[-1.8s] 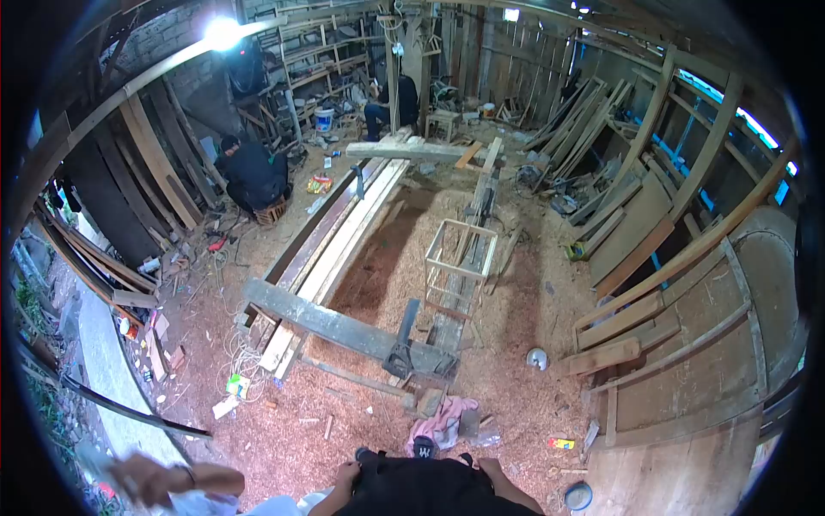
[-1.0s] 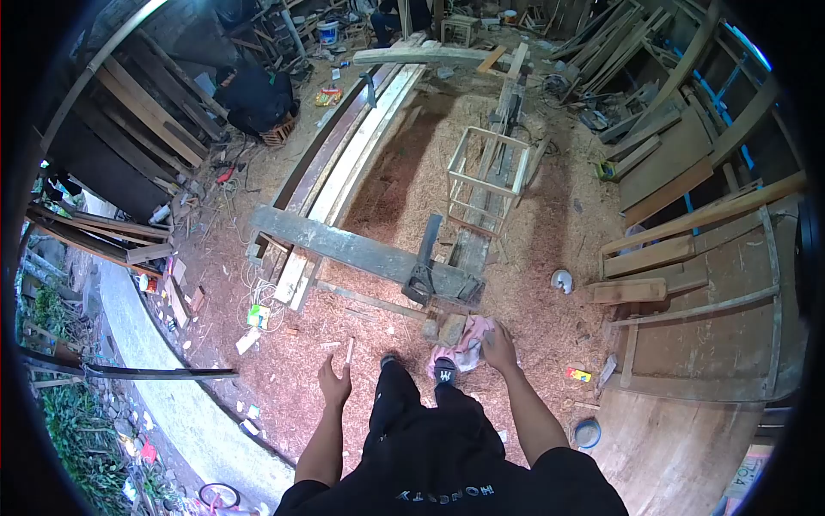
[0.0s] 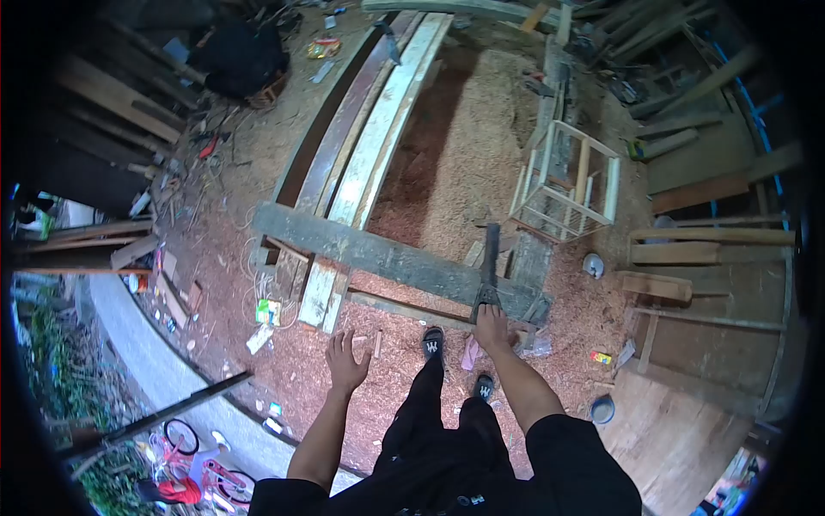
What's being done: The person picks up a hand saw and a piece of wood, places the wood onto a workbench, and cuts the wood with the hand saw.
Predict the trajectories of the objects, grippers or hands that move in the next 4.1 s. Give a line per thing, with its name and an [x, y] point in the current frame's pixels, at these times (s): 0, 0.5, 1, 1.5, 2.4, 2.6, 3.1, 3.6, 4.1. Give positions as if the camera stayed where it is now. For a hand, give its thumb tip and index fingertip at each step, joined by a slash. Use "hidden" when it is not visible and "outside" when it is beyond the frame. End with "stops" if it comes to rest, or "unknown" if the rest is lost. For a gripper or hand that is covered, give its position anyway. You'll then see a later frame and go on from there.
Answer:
hand saw: [490, 271] [499, 309] [573, 328] [691, 312] [696, 163] [686, 115] [642, 48] [609, 20] [585, 12]
left hand: [370, 352]/[353, 329] [401, 344]/[383, 326] [472, 347]/[454, 331] [613, 330]/[608, 318] [640, 148]/[633, 140] [632, 105]/[625, 98] [603, 69]/[595, 65] [599, 44]/[591, 42] [570, 38]/[555, 30]
right hand: [473, 326]/[481, 309] [505, 347]/[512, 342] [587, 354]/[591, 353] [694, 329]/[695, 333] [703, 180]/[703, 185] [696, 131]/[698, 138] [656, 60]/[658, 64] [625, 23]/[628, 28] [603, 16]/[604, 21]

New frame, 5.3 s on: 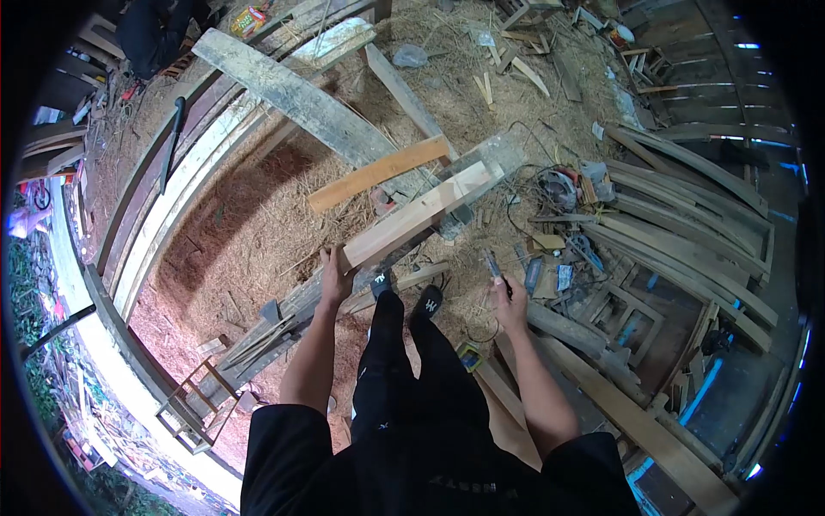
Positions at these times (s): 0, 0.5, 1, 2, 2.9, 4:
hand saw: [491, 263] [524, 187] [483, 160] [470, 159] stops
pale wooden plank with a knot: [419, 213] [396, 219] [423, 228] [447, 290] [436, 345] [439, 227]
left hand: [358, 268]/[342, 244] [349, 294]/[327, 276] [389, 314]/[366, 301] [400, 376]/[377, 362] [342, 434]/[340, 417] [366, 290]/[356, 283]
right hand: [499, 278]/[496, 284] [532, 224]/[534, 221] [506, 199]/[507, 188] [525, 227]/[503, 225] [529, 330]/[544, 302] [513, 185]/[510, 182]

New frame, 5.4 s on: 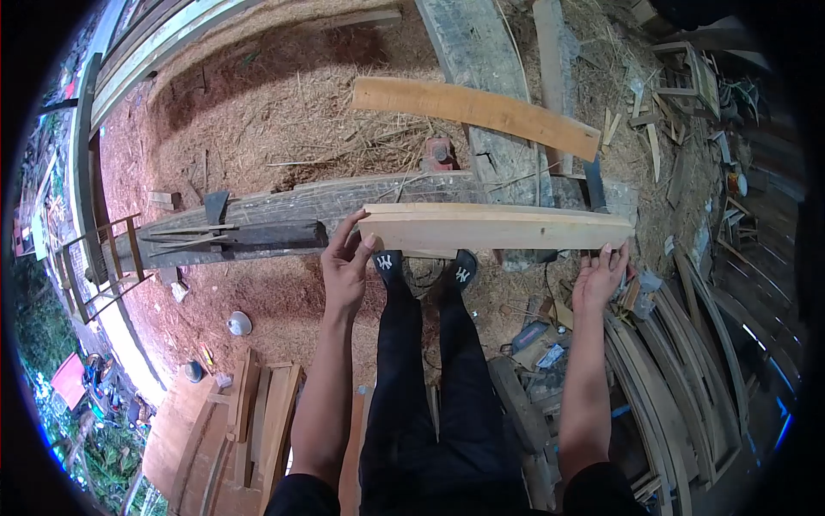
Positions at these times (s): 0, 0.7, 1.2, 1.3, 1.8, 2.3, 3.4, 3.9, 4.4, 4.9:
right hand: [609, 245]/[623, 236] [613, 238]/[625, 231] [611, 236]/[623, 228] [613, 235]/[625, 228] [614, 239]/[623, 232] [616, 236]/[625, 234] [606, 227]/[598, 224] [596, 235]/[602, 235] [472, 270]/[493, 230] [459, 263]/[480, 215]

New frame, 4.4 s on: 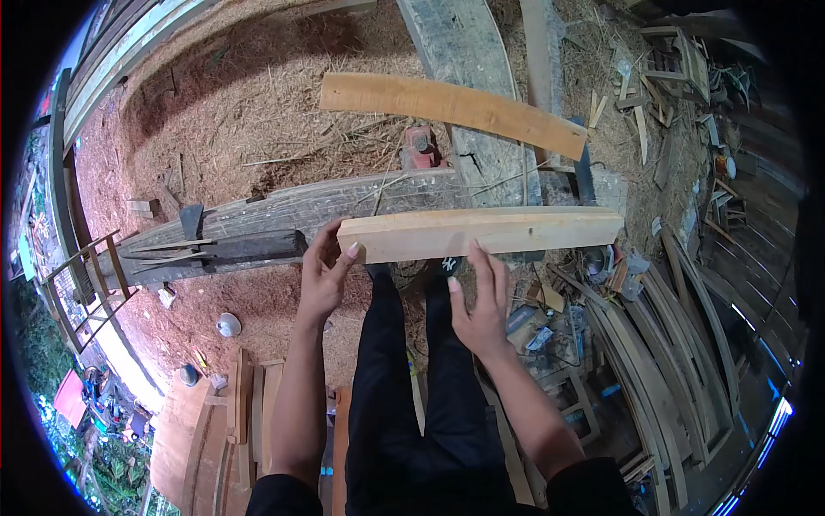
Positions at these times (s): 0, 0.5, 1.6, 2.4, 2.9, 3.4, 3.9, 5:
hand saw: [585, 187] [585, 187] [585, 187] [585, 187] [586, 188] [584, 188] [643, 250] [454, 304]
pale wooden plank with a knot: [485, 237] [483, 236] [483, 230] [496, 227] [501, 227] [505, 230] [504, 229] [465, 262]
left hand: [357, 246]/[349, 218] [357, 244]/[349, 218] [358, 240]/[351, 215] [387, 261]/[365, 212] [383, 259]/[381, 213] [385, 259]/[385, 215] [388, 261]/[388, 216] [347, 292]/[346, 253]
right hand: [458, 280]/[480, 241] [444, 274]/[466, 226] [442, 274]/[460, 223] [552, 268]/[575, 239] [577, 252]/[601, 228] [582, 242]/[597, 225] [610, 295]/[605, 296] [453, 376]/[457, 377]

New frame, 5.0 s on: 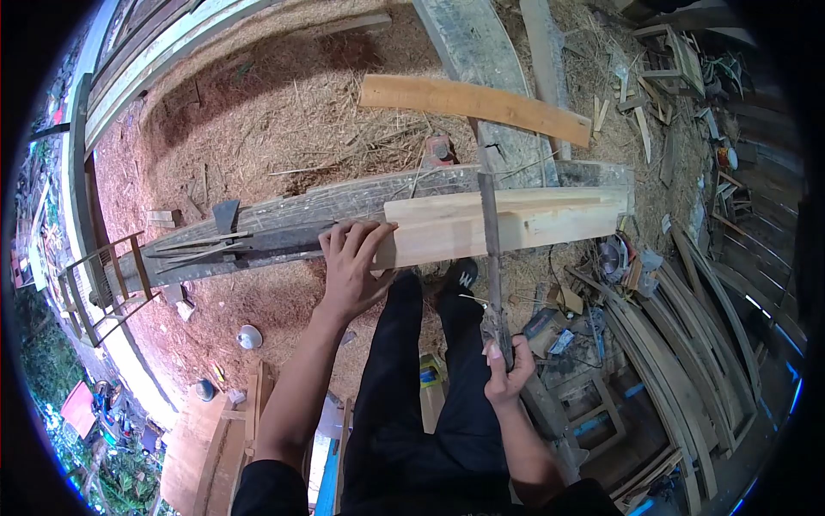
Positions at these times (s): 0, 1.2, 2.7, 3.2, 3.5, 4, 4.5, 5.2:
hand saw: [494, 268] [424, 347] [377, 298] [363, 276] [353, 275] [359, 273] [369, 271] [366, 269]
pale wooden plank with a knot: [500, 232] [378, 288] [336, 229] [328, 230] [324, 232] [322, 231] [324, 230] [317, 233]
left hand: [390, 268]/[393, 225] [309, 330]/[292, 307] [304, 255]/[286, 227] [292, 255]/[272, 225] [286, 257]/[264, 230] [280, 259]/[259, 237] [281, 258]/[260, 237] [284, 259]/[267, 242]
right hand: [494, 347]/[496, 350] [439, 401]/[445, 405] [385, 354]/[389, 359] [367, 330]/[372, 336] [361, 325]/[366, 334] [366, 326]/[371, 332] [374, 324]/[378, 330] [368, 320]/[371, 327]

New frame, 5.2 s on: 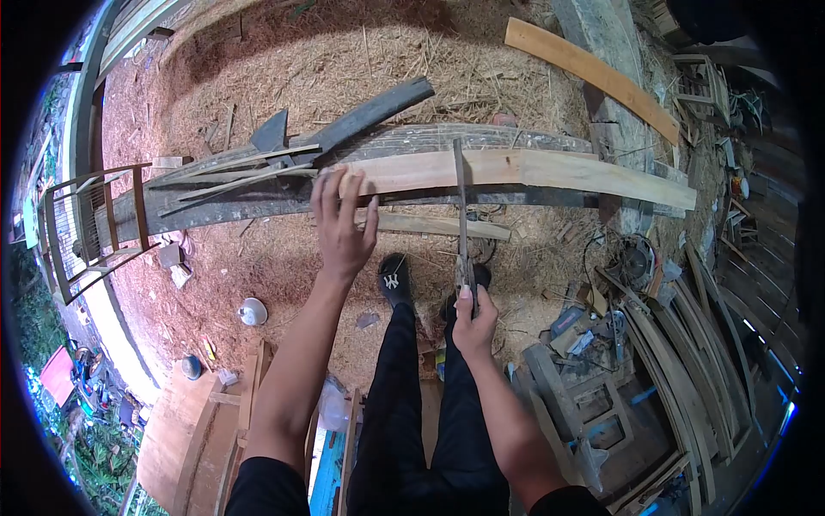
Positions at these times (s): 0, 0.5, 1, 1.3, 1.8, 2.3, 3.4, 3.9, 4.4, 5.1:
left hand: [369, 199]/[359, 168] [428, 190]/[425, 147] [433, 188]/[433, 149] [436, 186]/[433, 150] [438, 187]/[431, 152] [440, 158]/[427, 150] [427, 137]/[414, 143] stops

